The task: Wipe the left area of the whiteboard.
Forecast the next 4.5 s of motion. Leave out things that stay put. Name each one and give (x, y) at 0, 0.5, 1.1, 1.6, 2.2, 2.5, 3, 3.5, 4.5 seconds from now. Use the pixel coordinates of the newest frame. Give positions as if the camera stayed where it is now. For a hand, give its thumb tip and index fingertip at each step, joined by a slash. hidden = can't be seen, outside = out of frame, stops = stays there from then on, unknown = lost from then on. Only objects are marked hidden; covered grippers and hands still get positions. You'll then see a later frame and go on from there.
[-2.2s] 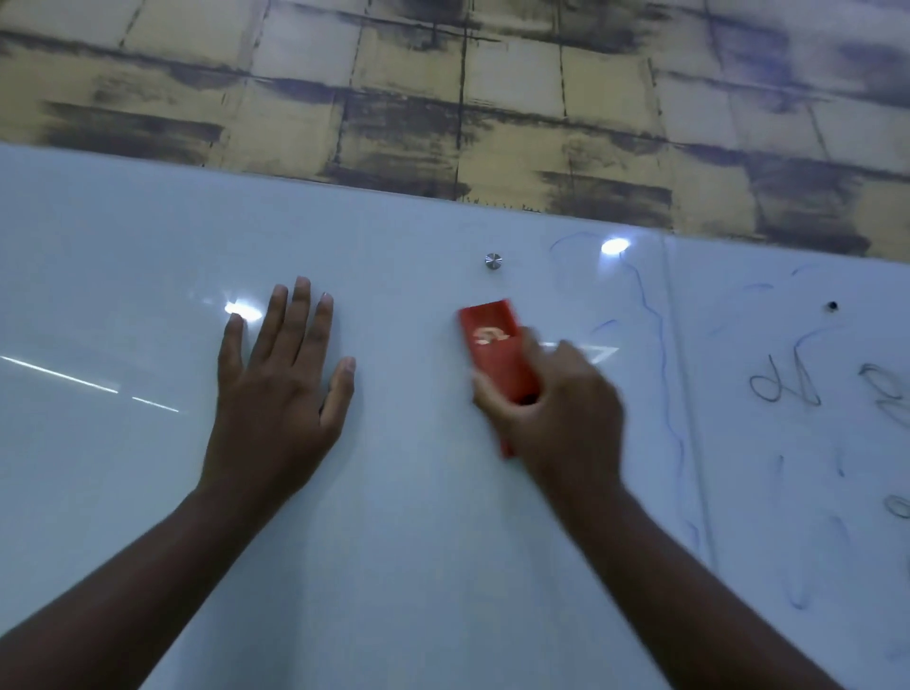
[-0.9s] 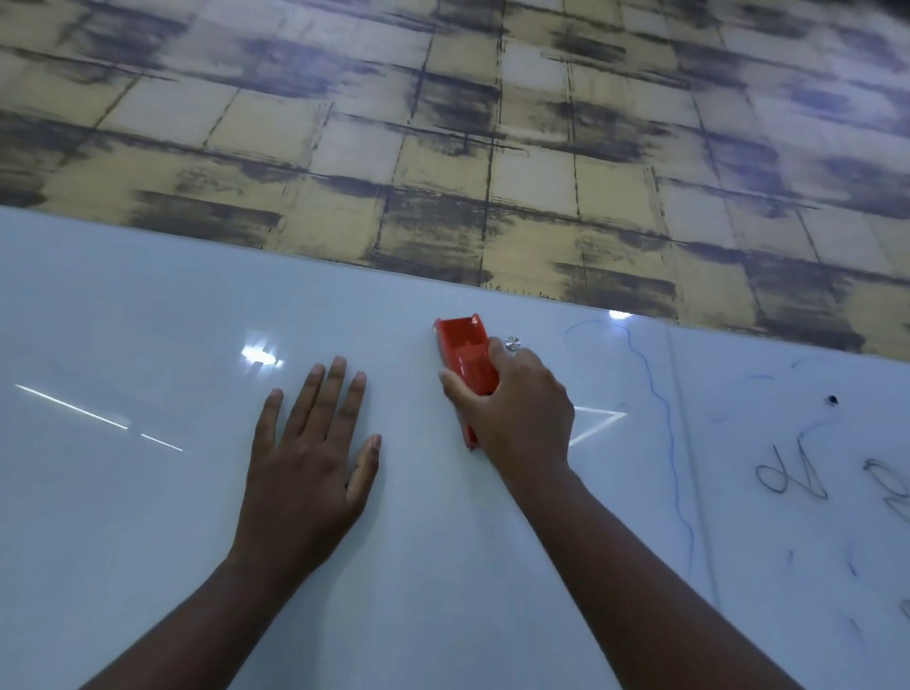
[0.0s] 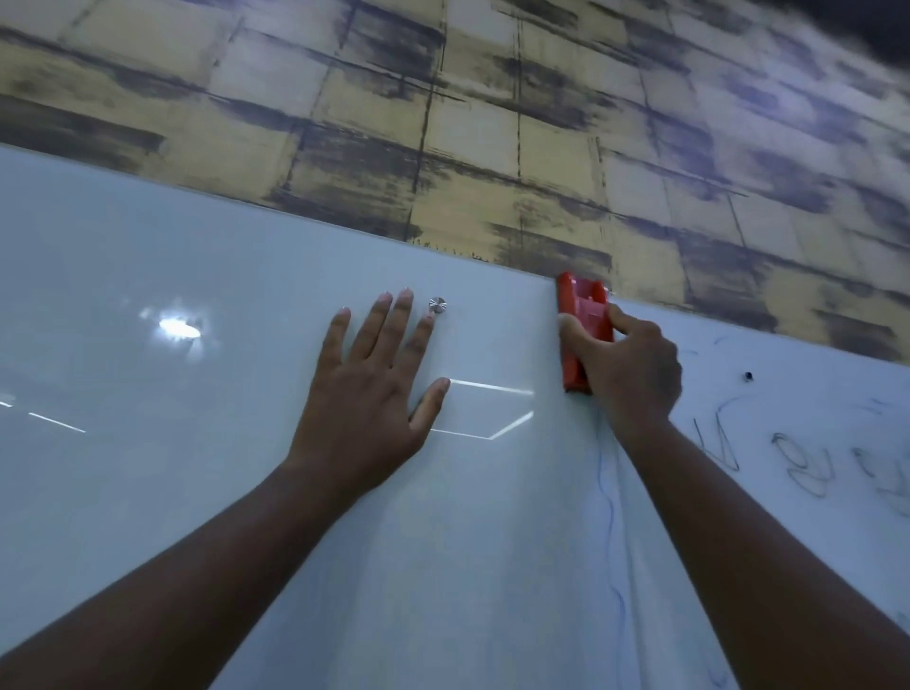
red whiteboard eraser: (584, 327) (528, 385) (550, 438) (592, 448) (593, 536) outside (616, 655) outside outside
left hand: (431, 377)/(415, 307) (436, 379)/(414, 309) (430, 407)/(400, 332) (430, 453)/(395, 374) (427, 516)/(396, 431) (425, 573)/(392, 482) outside/(388, 581) outside outside
right hand: (566, 309)/(606, 299) (507, 386)/(549, 346) (530, 467)/(560, 411) (581, 470)/(609, 412) (591, 580)/(609, 503) outside (604, 687)/(640, 609) outside outside

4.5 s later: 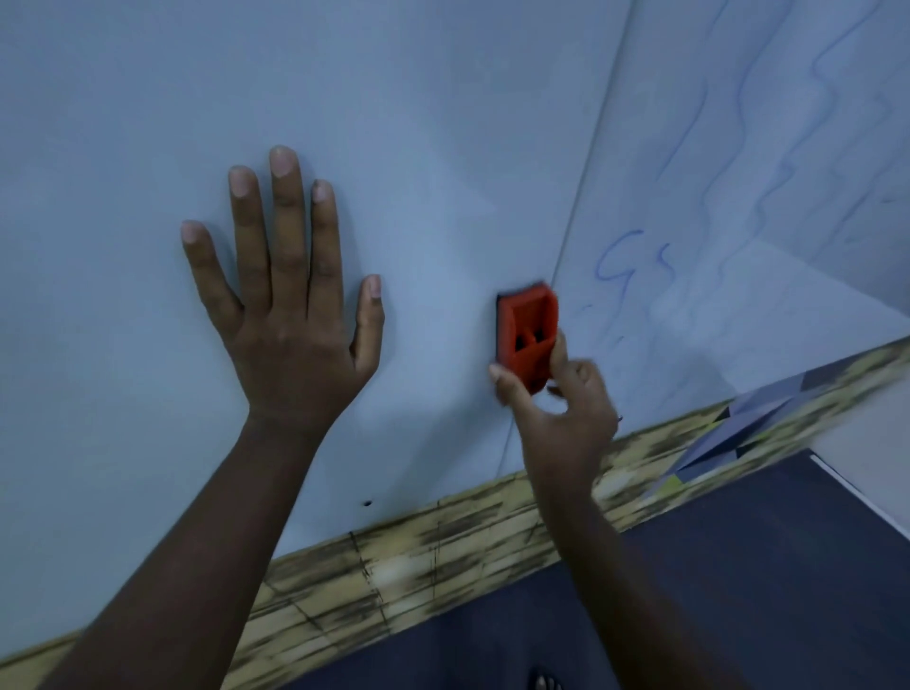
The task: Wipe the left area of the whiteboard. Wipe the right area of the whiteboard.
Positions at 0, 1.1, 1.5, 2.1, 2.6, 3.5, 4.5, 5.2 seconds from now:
red whiteboard eraser: (528, 337) (427, 507) (484, 473) (440, 491) (481, 499) (645, 475) (555, 460) (559, 456)
left hand: (345, 271)/(282, 192) (381, 364)/(351, 317) (383, 379)/(359, 332) (288, 432)/(284, 384) (265, 498)/(265, 451) (534, 467)/(536, 412) (479, 452)/(505, 385) (500, 403)/(498, 363)
right hand: (493, 382)/(536, 356) (423, 497)/(422, 509) (486, 469)/(477, 484) (437, 483)/(435, 499) (475, 504)/(501, 498) (647, 474)/(647, 483) (555, 456)/(552, 458) (562, 449)/(556, 453)

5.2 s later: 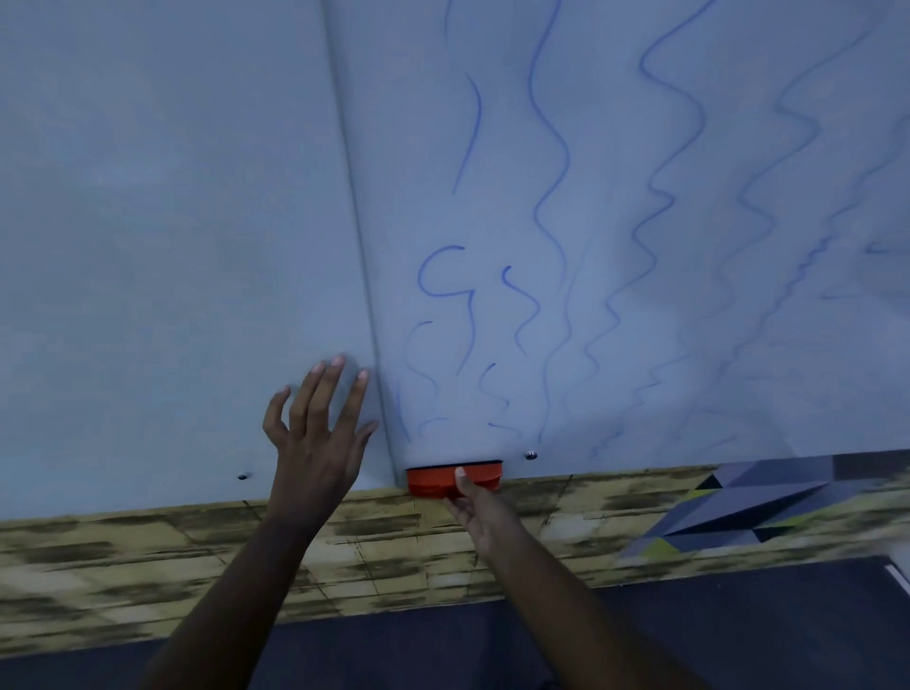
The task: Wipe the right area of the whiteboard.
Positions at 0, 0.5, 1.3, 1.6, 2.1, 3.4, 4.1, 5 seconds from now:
red whiteboard eraser: (455, 479) (485, 439) (424, 442) (433, 418) (496, 354) (422, 333) (606, 261) (680, 187)
left hand: (360, 407)/(347, 366) (345, 359)/(328, 314) (352, 344)/(321, 296) (357, 353)/(322, 305) (358, 357)/(325, 309) (359, 363)/(328, 316) (291, 146)/(230, 35) (300, 156)/(236, 46)
right hand: (453, 472)/(459, 476) (491, 431)/(496, 446) (415, 461)/(447, 424) (421, 427)/(462, 395) (463, 368)/(516, 348) (391, 350)/(449, 320) (578, 264)/(669, 227) (668, 164)/(779, 121)

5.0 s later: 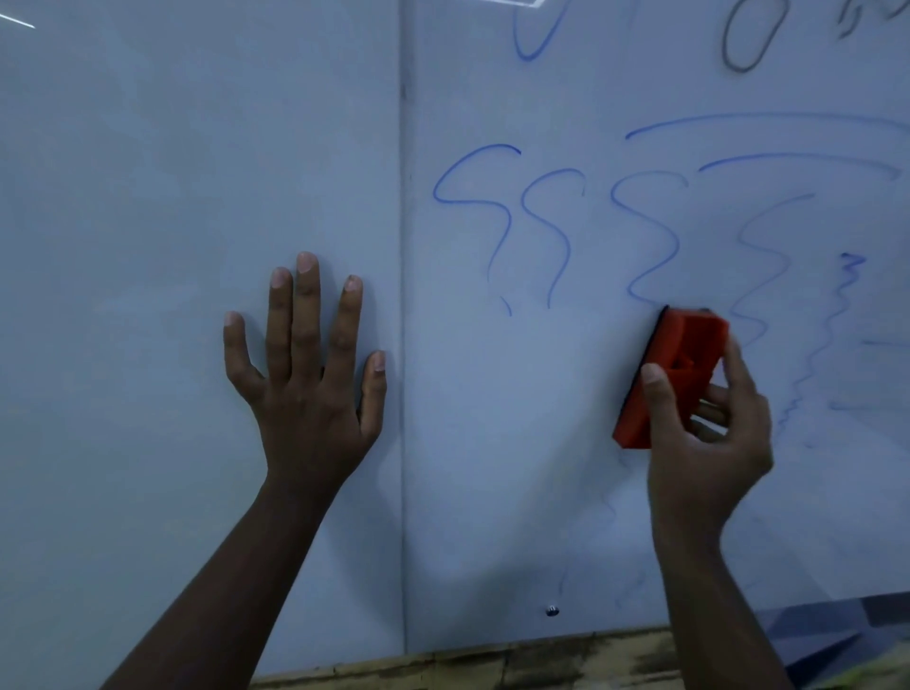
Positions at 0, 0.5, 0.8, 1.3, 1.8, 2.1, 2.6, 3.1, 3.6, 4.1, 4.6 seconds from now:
red whiteboard eraser: (673, 376) (491, 368) (641, 260) (495, 340) (669, 193) (481, 265) (658, 119) (531, 127) (492, 167) outside outside
left hand: (363, 349)/(330, 282) (365, 351)/(330, 284) (365, 352)/(333, 286) (367, 350)/(336, 285) (324, 146)/(262, 16) (343, 111)/outside (343, 117)/outside (343, 119)/outside (333, 1)/outside outside outside
right hand: (661, 361)/(739, 330) (481, 384)/(514, 310) (601, 270)/(683, 202) (482, 361)/(510, 282) (615, 207)/(705, 127) (462, 288)/(498, 190) (596, 147)/(685, 40) (505, 157)/(562, 32) (494, 168)/(525, 40) outside outside

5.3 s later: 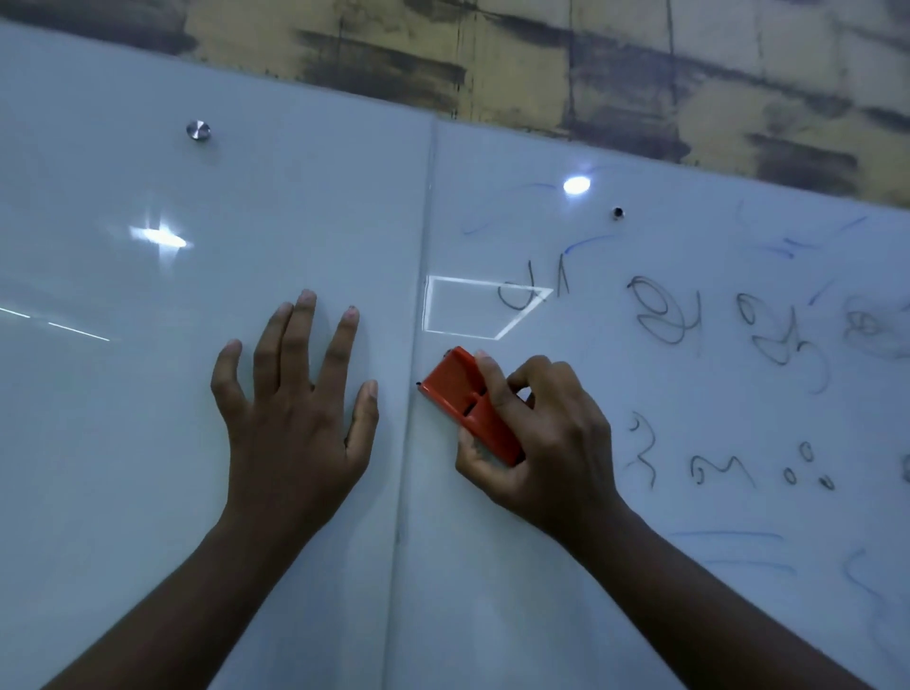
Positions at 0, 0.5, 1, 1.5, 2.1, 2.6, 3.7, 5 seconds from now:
red whiteboard eraser: (473, 405) (613, 263) (474, 217) (597, 172) (506, 180) (619, 286) (719, 193) (637, 406)
left hand: (354, 381)/(330, 310) (384, 225)/(379, 162) (386, 222)/(373, 158) (385, 225)/(372, 162) (387, 228)/(373, 166) (446, 282)/(427, 217) (540, 265)/(519, 203) (539, 356)/(516, 283)
right hand: (474, 418)/(496, 351) (598, 263)/(644, 234) (455, 223)/(502, 173) (574, 162)/(627, 154) (508, 181)/(559, 139) (609, 296)/(650, 251) (712, 199)/(751, 157) (633, 416)/(654, 362)

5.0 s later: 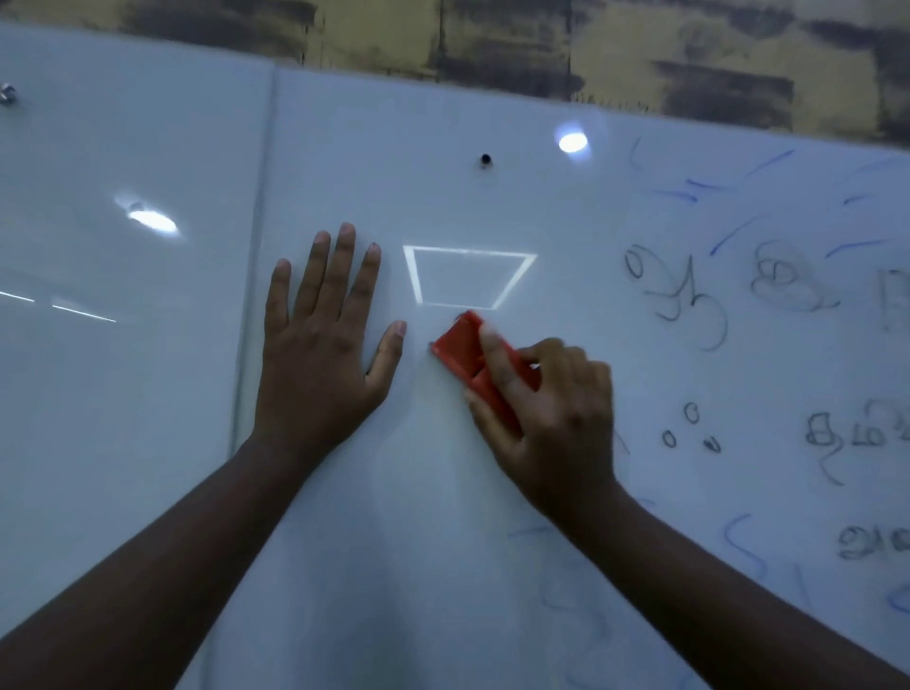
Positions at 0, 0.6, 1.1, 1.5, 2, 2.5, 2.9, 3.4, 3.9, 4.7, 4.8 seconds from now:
red whiteboard eraser: (486, 370) (613, 373) (466, 496) (634, 488) (463, 615) (656, 495) (485, 616) (652, 565) (483, 684) outside outside
left hand: (388, 321)/(359, 243) (379, 378)/(351, 305) (372, 408)/(347, 334) (362, 452)/(341, 382) (359, 509)/(337, 436) (356, 568)/(333, 498) (358, 600)/(333, 529) (356, 634)/(330, 563) (355, 665)/(329, 593) outside/(325, 648) outside/(323, 660)
right hand: (482, 380)/(506, 323) (616, 396)/(634, 342) (520, 514)/(481, 457) (651, 528)/(668, 469) (487, 648)/(488, 576) (641, 528)/(680, 470) (494, 662)/(509, 576) (641, 594)/(682, 540) outside/(516, 642) outside outside

